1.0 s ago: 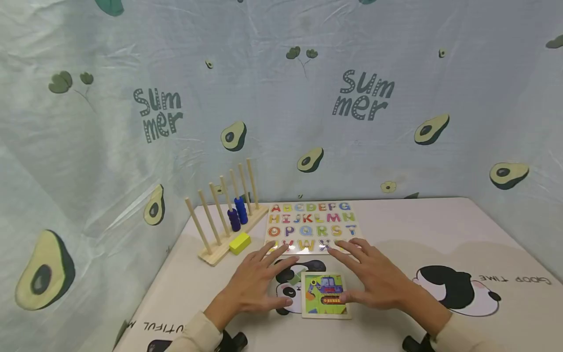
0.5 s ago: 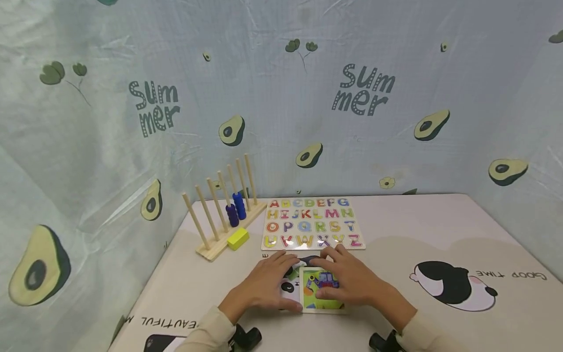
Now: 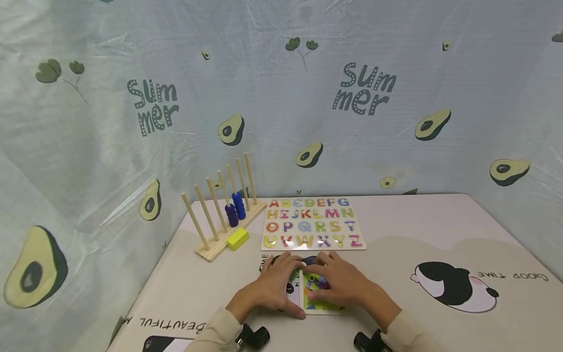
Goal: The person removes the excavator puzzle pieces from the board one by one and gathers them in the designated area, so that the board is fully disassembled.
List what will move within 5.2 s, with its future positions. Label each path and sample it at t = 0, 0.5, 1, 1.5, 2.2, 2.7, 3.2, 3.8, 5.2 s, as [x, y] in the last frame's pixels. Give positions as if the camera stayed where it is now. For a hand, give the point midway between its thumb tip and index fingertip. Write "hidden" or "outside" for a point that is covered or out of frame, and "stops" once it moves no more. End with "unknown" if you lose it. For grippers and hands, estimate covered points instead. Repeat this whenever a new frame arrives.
green corner puzzle piece with excavator arm: [310, 278] [310, 278] [309, 277] [310, 277] [312, 273] [331, 262] [348, 268] stops
right hand: [300, 282] [301, 283] [298, 281] [298, 279] [308, 267] [326, 258] [343, 260] [344, 264] [306, 281]

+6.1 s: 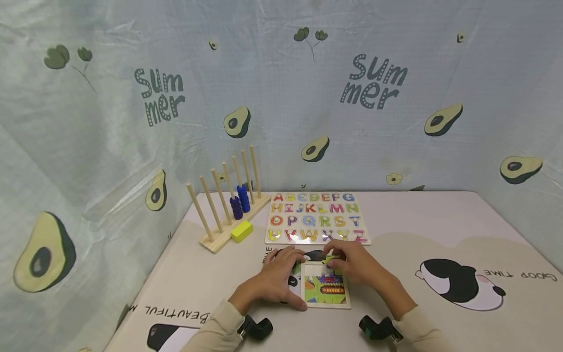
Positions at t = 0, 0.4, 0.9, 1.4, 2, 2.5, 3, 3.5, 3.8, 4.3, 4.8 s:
edge puzzle piece with excavator cab top: [332, 259] [348, 256] [366, 260] [369, 264] [369, 265] hidden hidden hidden hidden hidden hidden
green corner puzzle piece with blue cab edge: [337, 273] [337, 273] [337, 273] [337, 273] [337, 273] [337, 273] [337, 273] [336, 271] [336, 270] [336, 268] [341, 261]
right hand: [322, 260] [343, 254] [360, 255] [367, 261] [368, 262] [352, 258] [328, 273] [326, 277] [326, 278] [326, 276] [333, 261]

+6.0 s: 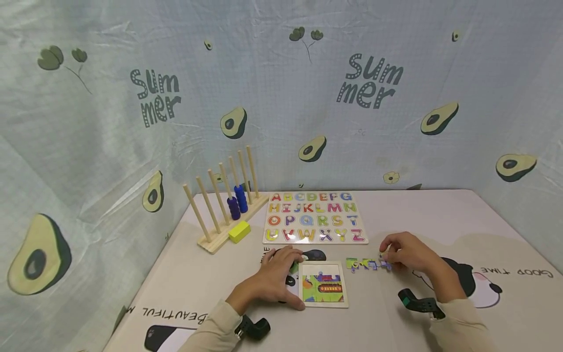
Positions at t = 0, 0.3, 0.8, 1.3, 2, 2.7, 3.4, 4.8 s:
right hand: [378, 256] [382, 260] [381, 262] [368, 253] [319, 266] [305, 283] stops

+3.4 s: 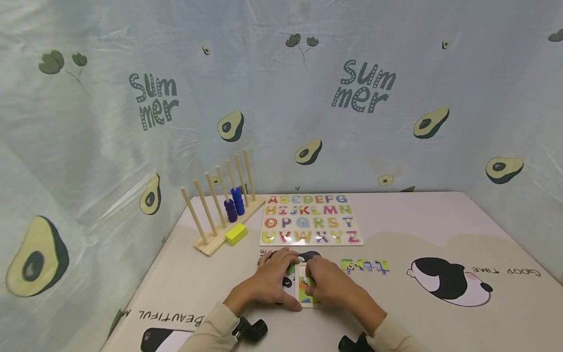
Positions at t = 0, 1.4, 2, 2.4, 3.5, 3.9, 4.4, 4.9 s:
green edge puzzle piece with excavator bucket: [304, 283] [307, 280] [328, 273] [342, 277] [350, 279] [349, 279] [350, 279] hidden
right hand: [302, 284] [303, 283] [325, 272] [340, 274] [351, 278] [348, 281] [349, 281] [333, 277]

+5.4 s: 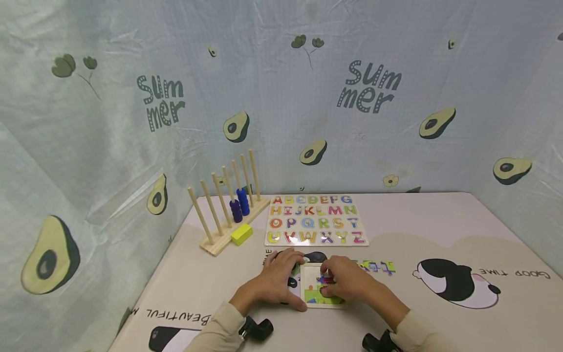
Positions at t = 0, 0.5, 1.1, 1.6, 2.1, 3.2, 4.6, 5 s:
center puzzle piece with purple excavator body: [324, 282] [324, 281] [326, 280] [345, 275] [368, 277] [369, 280] hidden hidden
right hand: [317, 284] [316, 284] [318, 278] [338, 270] [362, 271] [360, 274] [329, 283] [334, 276]

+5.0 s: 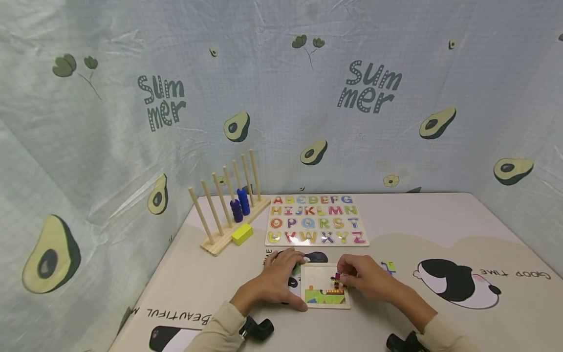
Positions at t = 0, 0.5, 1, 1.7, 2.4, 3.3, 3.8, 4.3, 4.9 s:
edge puzzle piece with excavator rear and track: [340, 278] [369, 275] [391, 278] [390, 282] hidden [392, 283] [392, 283] [392, 283] hidden
green corner puzzle piece with orange tab: [312, 297] [312, 297] [312, 297] [312, 297] [312, 297] [310, 294] [312, 292] [341, 292] [361, 299]
right hand: [335, 276] [361, 274] [386, 275] [387, 277] [336, 280] [306, 296] [305, 287] [336, 283] [353, 292]

